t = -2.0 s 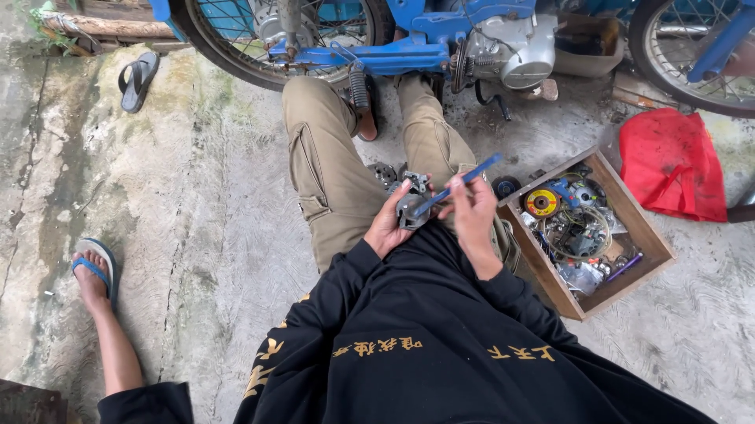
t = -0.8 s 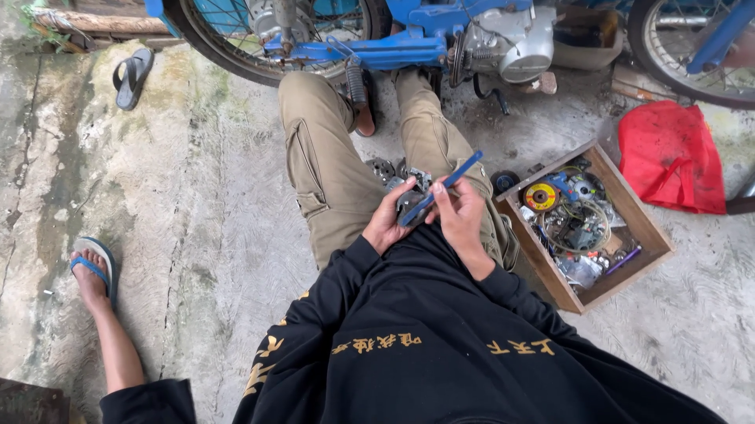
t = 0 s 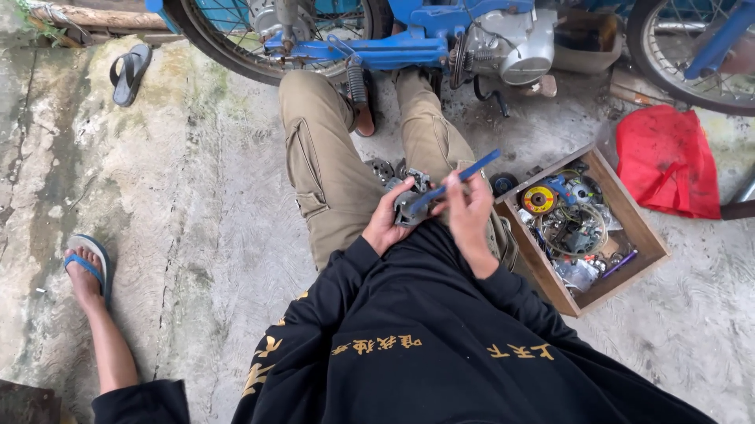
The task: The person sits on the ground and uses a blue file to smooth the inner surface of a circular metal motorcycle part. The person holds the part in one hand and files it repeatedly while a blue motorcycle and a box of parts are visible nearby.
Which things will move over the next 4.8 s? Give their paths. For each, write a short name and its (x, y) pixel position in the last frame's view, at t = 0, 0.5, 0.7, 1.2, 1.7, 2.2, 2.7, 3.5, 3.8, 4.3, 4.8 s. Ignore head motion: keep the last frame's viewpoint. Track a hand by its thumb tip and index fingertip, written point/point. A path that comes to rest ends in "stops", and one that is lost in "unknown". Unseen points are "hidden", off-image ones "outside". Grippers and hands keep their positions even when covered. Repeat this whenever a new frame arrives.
long blue file: (454, 181) (446, 184) (434, 192) (454, 178) (444, 185) (442, 192) (461, 179) (440, 189) (436, 191) (439, 193) (454, 182)
right hand: (455, 176)/(449, 174) (447, 179)/(444, 174) (429, 189)/(429, 184) (455, 173)/(452, 169) (443, 179)/(440, 176) (438, 187)/(437, 185) (461, 174)/(457, 171) (434, 187)/(434, 182) (437, 187)/(435, 183) (432, 193)/(432, 189) (452, 182)/(448, 178)

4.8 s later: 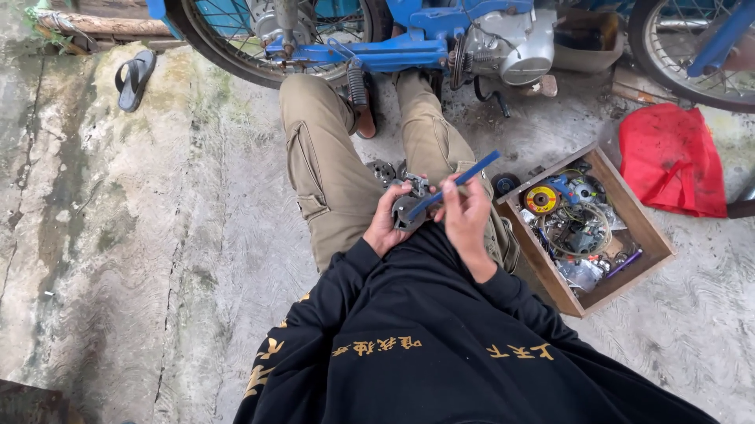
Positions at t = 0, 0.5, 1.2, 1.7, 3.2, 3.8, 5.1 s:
long blue file: (453, 184) (450, 186) (460, 181) (441, 190) (442, 193) (441, 195) (457, 184)
right hand: (451, 183)/(447, 179) (446, 184)/(444, 180) (454, 180)/(453, 175) (436, 189)/(434, 185) (436, 193)/(436, 188) (433, 194)/(433, 190) (452, 182)/(449, 180)

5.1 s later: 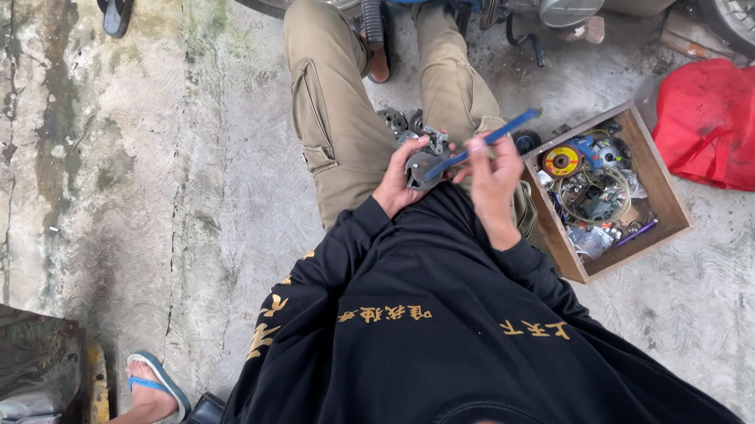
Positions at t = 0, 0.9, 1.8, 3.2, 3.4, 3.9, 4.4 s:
long blue file: (483, 143) (492, 118) (515, 105) (446, 137) (470, 129) (474, 147) (464, 154)
left hand: (427, 137)/(446, 135) (420, 137)/(444, 137) (442, 168)/(445, 129) (434, 148)/(444, 143) (437, 149)/(446, 148) (424, 142)/(447, 136) (426, 140)/(444, 131)
right hand: (478, 140)/(474, 138) (488, 115)/(484, 115) (508, 111)/(505, 92) (436, 149)/(433, 144) (460, 132)/(457, 127) (464, 146)/(465, 142) (453, 152)/(456, 146)

